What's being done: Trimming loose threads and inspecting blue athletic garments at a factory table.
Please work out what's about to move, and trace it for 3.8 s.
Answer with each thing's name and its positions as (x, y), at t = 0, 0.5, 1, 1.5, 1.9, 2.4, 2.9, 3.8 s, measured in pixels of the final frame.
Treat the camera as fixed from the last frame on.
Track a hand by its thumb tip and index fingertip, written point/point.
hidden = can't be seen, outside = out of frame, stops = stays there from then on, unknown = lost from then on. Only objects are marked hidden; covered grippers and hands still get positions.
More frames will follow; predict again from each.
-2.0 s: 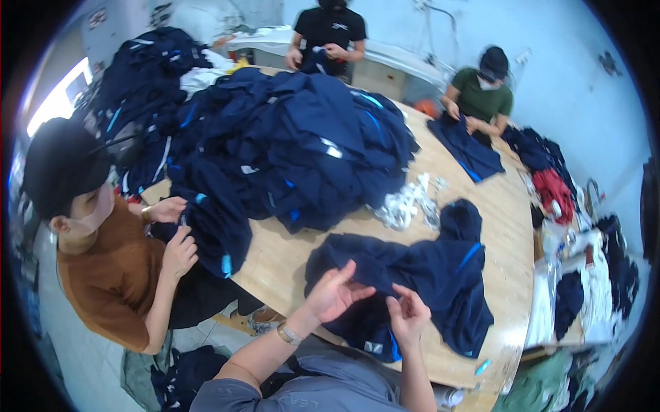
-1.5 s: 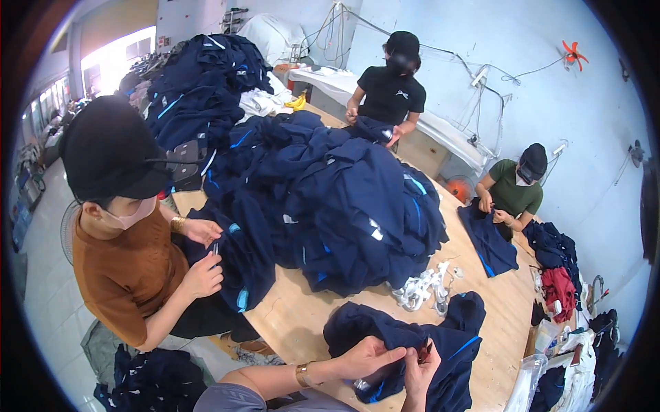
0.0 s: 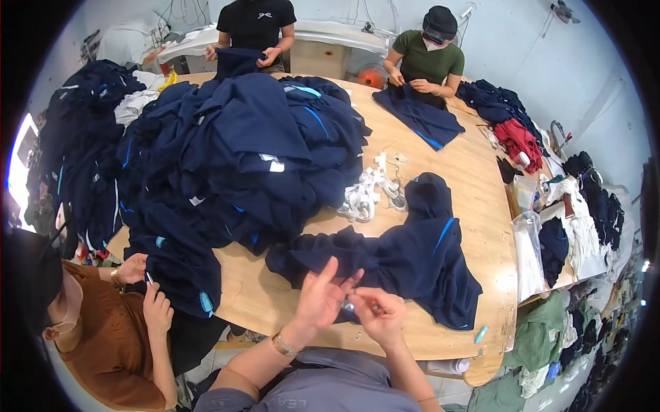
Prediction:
red-handled thread snips: (373, 305) (384, 277) (403, 285) (382, 291) (379, 333) (367, 298) (367, 296) (388, 293)
left hand: (330, 258)/(345, 256) (349, 284)/(353, 273) (332, 271)/(340, 265) (328, 273)/(342, 271) (325, 274)/(334, 271) (325, 281)/(336, 282) (332, 286)/(342, 285) (336, 289)/(344, 286)
right hand: (351, 297)/(354, 294) (364, 276)/(367, 283) (375, 303)/(381, 294) (357, 289)/(353, 288) (367, 351)/(357, 332) (358, 307)/(378, 299) (357, 306)/(378, 298) (366, 296)/(377, 295)

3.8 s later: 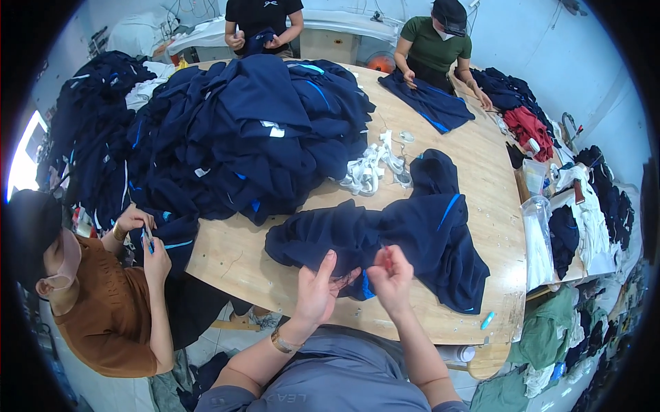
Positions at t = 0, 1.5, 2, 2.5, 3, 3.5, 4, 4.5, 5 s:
red-handled thread snips: (388, 261) (362, 264) (370, 262) (375, 259) (366, 264) (367, 265) (366, 263) (374, 260) (356, 281)
right hand: (364, 263)/(376, 263) (352, 273)/(374, 268) (351, 260)/(358, 248) (368, 266)/(378, 261) (354, 274)/(373, 266) (358, 276)/(376, 267) (356, 274)/(377, 265) (362, 267)/(379, 264) (340, 282)/(349, 282)

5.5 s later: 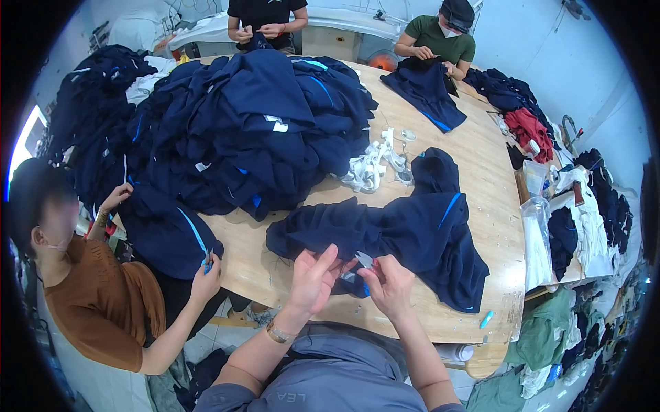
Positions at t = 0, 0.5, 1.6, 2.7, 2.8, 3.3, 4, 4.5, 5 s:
red-handled thread snips: (368, 264) (360, 260) (361, 263) (354, 270) (352, 271) (371, 261) (381, 260) (386, 270) (364, 264)
right hand: (357, 271)/(374, 268) (349, 270)/(371, 265) (349, 272)/(369, 270) (354, 265)/(359, 250) (357, 266)/(356, 252) (361, 267)/(373, 267) (365, 261)/(373, 256) (367, 268)/(374, 260) (353, 272)/(372, 270)

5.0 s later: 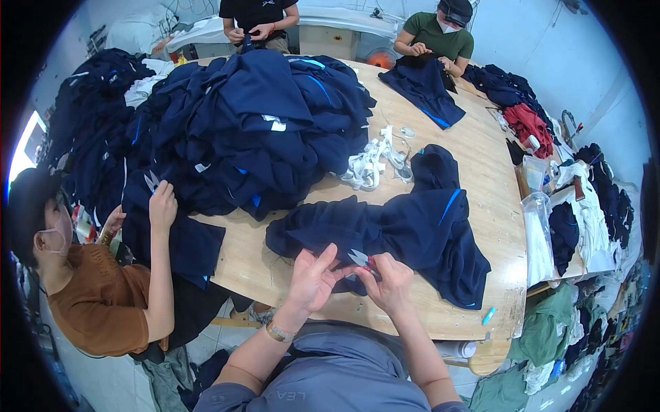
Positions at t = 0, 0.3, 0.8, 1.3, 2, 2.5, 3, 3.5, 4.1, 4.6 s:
red-handled thread snips: (365, 262) (363, 261) (368, 263) (356, 262) (363, 264) (387, 265) (365, 266) (382, 252) (379, 250) (386, 242)
navy athletic garment with blue trim: (361, 234) (360, 234) (363, 231) (360, 232) (362, 233) (362, 234) (362, 234) (363, 233) (373, 234) (379, 235)
left hand: (330, 246)/(340, 240) (331, 248)/(341, 242) (337, 252)/(336, 238) (343, 258)/(335, 244) (340, 256)/(335, 245) (340, 250)/(340, 243) (335, 248)/(336, 242) (327, 245)/(336, 243) (340, 257)/(330, 244) (360, 255)/(356, 248)
right hand: (354, 270)/(373, 268) (352, 269)/(370, 267) (359, 262)/(363, 248) (353, 266)/(360, 255) (358, 263)/(362, 253) (371, 265)/(372, 265) (355, 277)/(372, 272) (368, 261)/(377, 260) (361, 257)/(363, 255) (363, 254)/(363, 244)

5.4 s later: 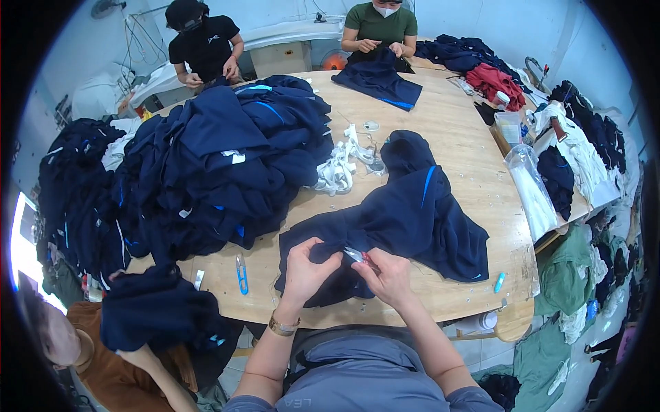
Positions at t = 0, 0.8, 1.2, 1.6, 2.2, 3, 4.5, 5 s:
red-handled thread snips: (360, 257) (364, 243) (370, 240) (348, 264) (414, 246) (403, 241) (397, 247) (391, 256)
navy athletic garment with blue trim: (361, 233) (365, 234) (376, 242) (396, 239) (366, 243) (355, 243) stops
left hand: (339, 255)/(333, 252) (339, 259)/(332, 253) (340, 278)/(340, 278) (315, 232)/(313, 230) (324, 242)/(352, 241) (336, 254)/(348, 244) (338, 255)/(333, 242) (333, 252)/(334, 243)
right hand: (353, 266)/(371, 266) (347, 256)/(355, 243) (371, 245)/(378, 240) (352, 255)/(366, 252) (385, 247)/(394, 261) (368, 242)/(389, 255) (369, 243)/(384, 255) (367, 250)/(378, 261)

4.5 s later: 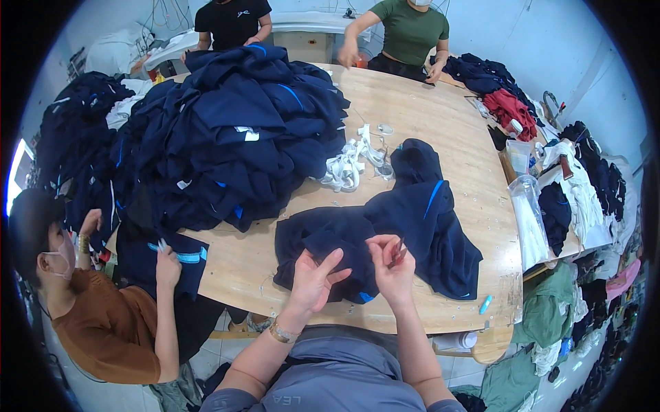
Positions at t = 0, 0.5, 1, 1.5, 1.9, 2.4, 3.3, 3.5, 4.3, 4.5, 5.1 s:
red-handled thread snips: (397, 254) (390, 262) (378, 264) (378, 265) (403, 264) (393, 262) (374, 269) (394, 260) (370, 263) (389, 245) (374, 248)
left hand: (337, 253)/(333, 239) (333, 250)/(334, 240) (333, 251)/(335, 240) (334, 250)/(335, 240) (329, 247)/(335, 239) (325, 248)/(332, 238) (330, 252)/(334, 242) (326, 248)/(334, 241) (327, 248)/(335, 243) (325, 248)/(337, 244) (331, 251)/(339, 247)
right hand: (370, 246)/(382, 260) (366, 252)/(376, 265) (365, 251)/(377, 265) (363, 252)/(375, 264) (372, 254)/(385, 270) (363, 259)/(379, 271) (359, 263)/(370, 270) (366, 266)/(383, 271) (359, 270)/(377, 269) (371, 254)/(377, 255) (357, 253)/(362, 244)

